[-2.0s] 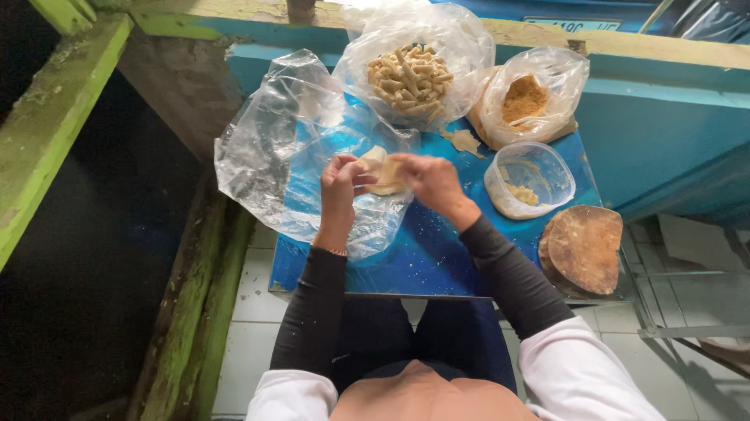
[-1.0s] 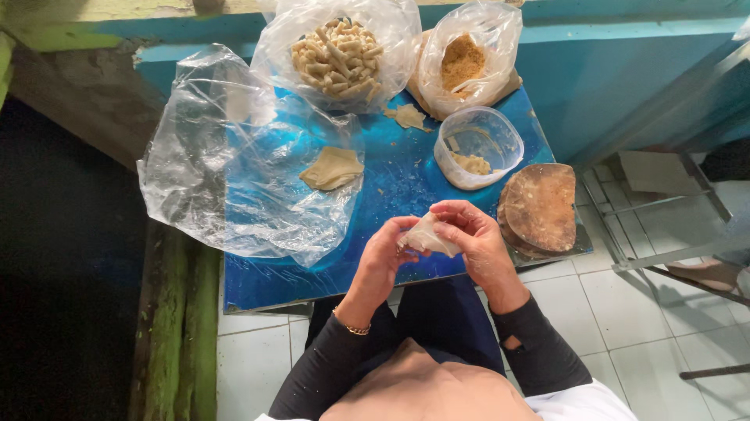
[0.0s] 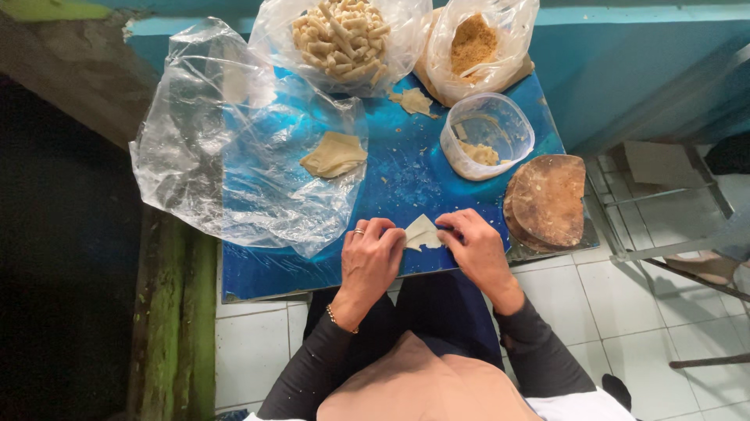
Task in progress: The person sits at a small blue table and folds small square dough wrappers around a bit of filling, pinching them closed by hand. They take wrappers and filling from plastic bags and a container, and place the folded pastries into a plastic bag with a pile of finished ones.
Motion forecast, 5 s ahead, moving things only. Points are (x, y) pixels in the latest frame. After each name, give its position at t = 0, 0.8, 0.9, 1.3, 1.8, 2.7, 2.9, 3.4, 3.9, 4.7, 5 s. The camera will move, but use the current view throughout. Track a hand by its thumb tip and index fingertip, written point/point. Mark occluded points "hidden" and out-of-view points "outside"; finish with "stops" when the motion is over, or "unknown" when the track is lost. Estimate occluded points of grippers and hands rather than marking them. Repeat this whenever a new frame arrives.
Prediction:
small white plastic spoon: (476, 70) (476, 70) (476, 70) (476, 70) (476, 70) (476, 70) (476, 70) (473, 73) (471, 67) (435, 221) (434, 223)
left hand: (402, 238)/(401, 237) (414, 247)/(415, 236) (414, 246)/(415, 236) (413, 245)/(415, 236) (412, 246)/(418, 230) (412, 248)/(417, 232) (413, 246)/(414, 233) (413, 246)/(414, 237) (411, 245)/(411, 234) (409, 246)/(421, 223) (415, 250)/(426, 230)
right hand: (438, 233)/(440, 219) (485, 174)/(485, 167) (485, 173)/(487, 162) (483, 170)/(488, 155) (477, 188)/(474, 175) (492, 191)/(473, 170) (491, 166)/(490, 161) (486, 74)/(492, 66) (491, 64)/(490, 68) (448, 219)/(445, 215) (451, 224)/(445, 215)

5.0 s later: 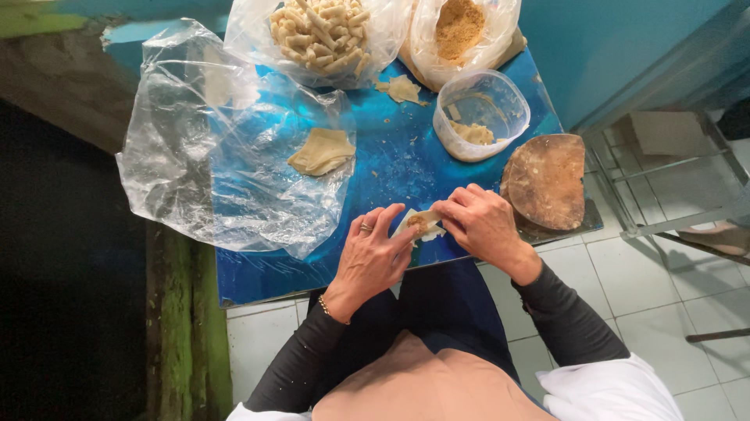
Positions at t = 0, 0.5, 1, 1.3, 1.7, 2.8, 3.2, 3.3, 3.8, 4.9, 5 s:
small white plastic spoon: (424, 219) (428, 216) (473, 46) (458, 56) stops
left hand: (408, 247)/(417, 226) (400, 245)/(408, 222) (391, 241)/(394, 221) (397, 243)/(388, 236) (399, 239)/(392, 238) (413, 249)/(412, 235) (408, 238)/(414, 233) (413, 233)/(411, 229) (406, 227)/(407, 224) (413, 234)/(410, 230) (411, 232)/(409, 229)
right hand: (443, 218)/(436, 209) (446, 211)/(441, 203) (492, 31)/(494, 32) (447, 124)/(451, 122) (436, 231)/(442, 226) (432, 238)/(432, 225) (422, 242)/(420, 228) (422, 231)/(421, 224) (421, 241)/(418, 228) (416, 224)/(419, 220) (417, 222)/(420, 218)

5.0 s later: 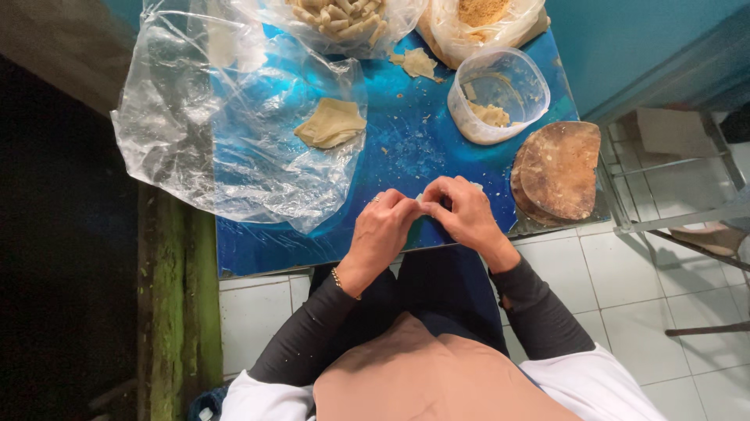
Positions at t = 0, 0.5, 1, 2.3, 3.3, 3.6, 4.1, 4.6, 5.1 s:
pale dough wrapper: hidden hidden hidden hidden (365, 89) (372, 115) (392, 154) (415, 184) (413, 175)
pale dough wrapper: hidden hidden hidden hidden hidden hidden (379, 173) (366, 187) (334, 109)
left hand: (418, 212)/(416, 208) (416, 216)/(416, 208) (415, 206)/(413, 193) (401, 178)/(402, 182) (351, 139)/(351, 133) (373, 129)/(365, 121) (377, 150)/(374, 143) (366, 174)/(371, 160) (319, 133)/(330, 122)
right hand: (424, 202)/(427, 198) (425, 203)/(426, 200) (424, 205)/(426, 199) outside (375, 66)/(369, 68) (386, 115)/(382, 109) (400, 154)/(397, 134) (431, 187)/(408, 156) (434, 190)/(406, 174)

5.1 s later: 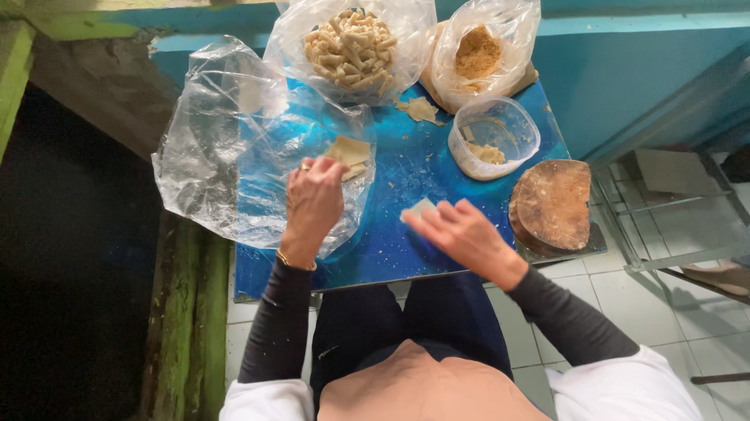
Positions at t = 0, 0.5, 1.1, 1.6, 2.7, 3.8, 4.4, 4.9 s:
pale dough wrapper: (420, 210) (432, 225) (433, 228) stops
small white plastic spoon: (472, 82) (472, 82) (472, 82) (472, 82) (472, 82) (487, 77) (441, 225) (442, 222)
left hand: (334, 173)/(344, 163) (400, 249)/(412, 231) (405, 251)/(412, 234) (405, 248)/(410, 236) (405, 252)/(409, 241) (410, 242)/(410, 240) (409, 240)/(420, 225) (415, 247)/(422, 235)
right hand: (439, 224)/(413, 209) (469, 213)/(465, 191) (487, 183)/(491, 178) (456, 220)/(431, 209) (479, 202)/(463, 192) (515, 72)/(511, 76) (463, 220)/(462, 218) (466, 218)/(464, 214)

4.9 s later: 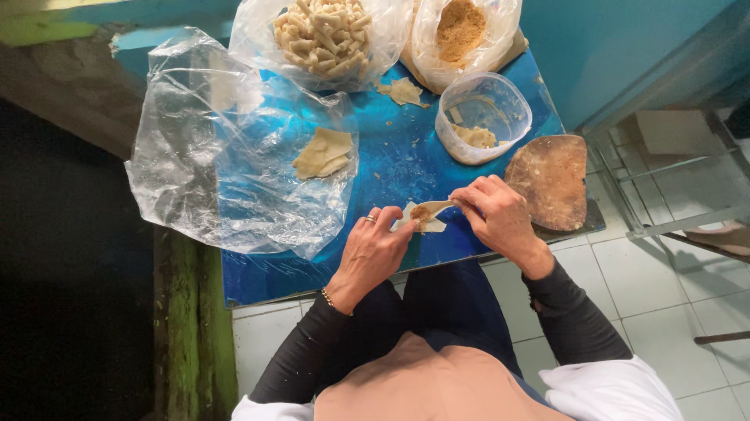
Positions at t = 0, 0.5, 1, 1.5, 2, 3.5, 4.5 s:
small white plastic spoon: (432, 208) (443, 190) (451, 52) stops
left hand: (407, 235)/(413, 223) (397, 229)/(398, 219) (396, 234)/(392, 234) (399, 228)/(395, 226) (409, 233)/(408, 224) (408, 231)/(411, 226) (407, 212)/(404, 211)
right hand: (458, 202)/(455, 198) (472, 184)/(470, 181) (456, 45)/(464, 33) (438, 229)/(445, 222) (440, 236)/(450, 213) (420, 232)/(424, 211) (419, 214)/(420, 211)

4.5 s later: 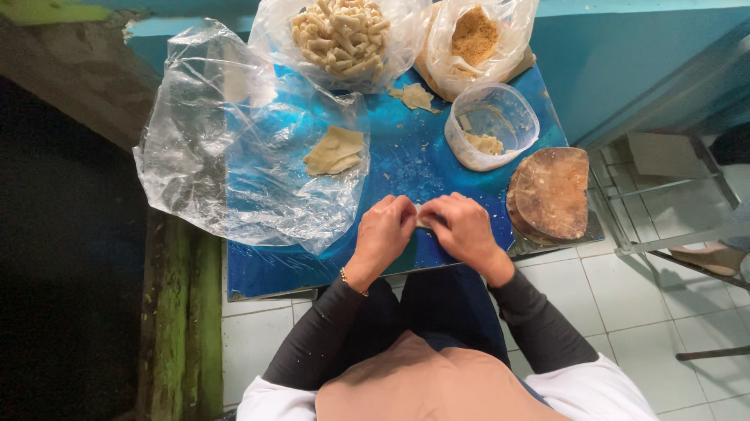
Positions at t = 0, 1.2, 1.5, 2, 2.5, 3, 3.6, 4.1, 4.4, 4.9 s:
pale dough wrapper: (340, 145) (340, 145) (340, 145) (340, 145) (340, 145) (340, 145) (342, 146) (374, 175) (422, 218) (420, 224)
left hand: (412, 215)/(409, 213) (413, 222)/(412, 221) (409, 214)/(407, 215) (412, 222)/(411, 204) (412, 210)/(410, 207) (417, 201)/(414, 206) (426, 206)/(419, 212) (395, 197)/(365, 154) (414, 230)/(412, 195) (415, 217)/(419, 222)
right hand: (424, 217)/(424, 214) (422, 215)/(423, 213) (422, 221)/(425, 216) (422, 215)/(423, 210) (427, 208)/(423, 199) (412, 77)/(409, 73) (344, 135)/(343, 133) (391, 171)/(396, 180) (432, 219)/(428, 217) (456, 216)/(447, 206)

